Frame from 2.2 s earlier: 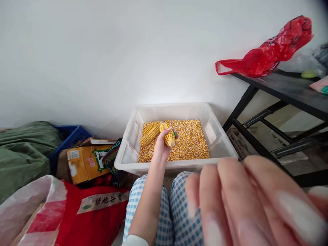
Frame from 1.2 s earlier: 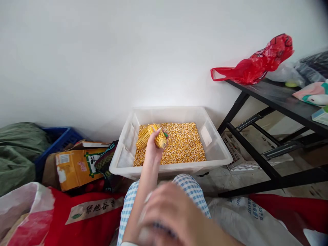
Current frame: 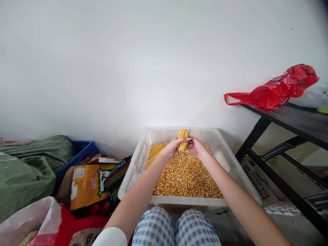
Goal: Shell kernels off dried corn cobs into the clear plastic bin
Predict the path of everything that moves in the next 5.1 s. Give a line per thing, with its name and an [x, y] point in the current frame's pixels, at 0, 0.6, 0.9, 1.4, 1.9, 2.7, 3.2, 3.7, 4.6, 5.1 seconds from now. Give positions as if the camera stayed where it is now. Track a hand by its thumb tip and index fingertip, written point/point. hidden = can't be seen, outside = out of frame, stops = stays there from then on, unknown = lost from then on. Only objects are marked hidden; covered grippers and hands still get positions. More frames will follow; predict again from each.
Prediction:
dried yellow corn cob: [183, 139] [180, 140] [171, 138] [171, 139] [172, 140] [172, 141] stops
small green-handled screwdriver: [189, 137] [189, 145] [182, 142] [182, 145] [182, 147] [181, 148] [180, 149] [179, 144] [180, 147] [180, 147]
left hand: [189, 140]/[192, 140] [180, 132]/[184, 138] [169, 129]/[173, 133] [172, 130]/[173, 133] [176, 132]/[175, 133] [177, 135]/[176, 136] unknown
right hand: [188, 136]/[187, 140] [187, 135]/[187, 143] [182, 142]/[179, 143] [181, 145]/[178, 146] [181, 148]/[177, 148] [179, 149]/[177, 151] [179, 149]/[177, 153] [179, 145]/[178, 148] [179, 148]/[179, 153] [179, 148]/[178, 154]

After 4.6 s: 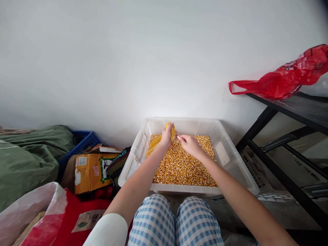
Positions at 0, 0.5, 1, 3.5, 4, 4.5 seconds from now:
dried yellow corn cob: [172, 132] [173, 133] [174, 133] hidden [172, 133] [180, 138]
small green-handled screwdriver: [180, 137] [179, 137] [181, 134] hidden [214, 112] [187, 136]

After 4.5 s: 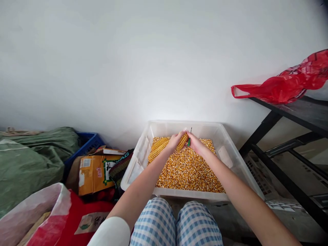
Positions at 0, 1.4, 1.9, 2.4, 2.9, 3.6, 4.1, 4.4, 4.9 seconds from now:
dried yellow corn cob: [182, 141] [185, 141] [188, 138] [187, 139] [178, 133] [185, 139] stops
small green-handled screwdriver: [190, 139] [191, 141] [196, 138] [195, 138] [192, 136] [191, 157] stops
right hand: [186, 131]/[184, 135] [187, 133]/[187, 137] [192, 129]/[193, 133] [191, 129]/[194, 134] [188, 137]/[192, 140] [188, 131]/[187, 131] stops

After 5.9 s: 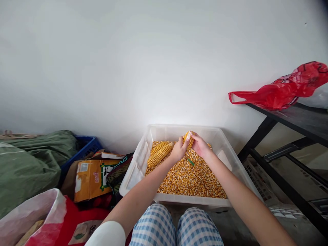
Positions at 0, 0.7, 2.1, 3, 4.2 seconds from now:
dried yellow corn cob: [188, 141] [189, 139] [179, 146] [181, 148] [183, 148]
left hand: [189, 140]/[188, 141] [194, 144]/[188, 136] [179, 132]/[187, 140] stops
right hand: [190, 135]/[190, 133] [193, 132]/[191, 131] [178, 142]/[175, 143] [182, 140]/[177, 139] [182, 139]/[175, 142]

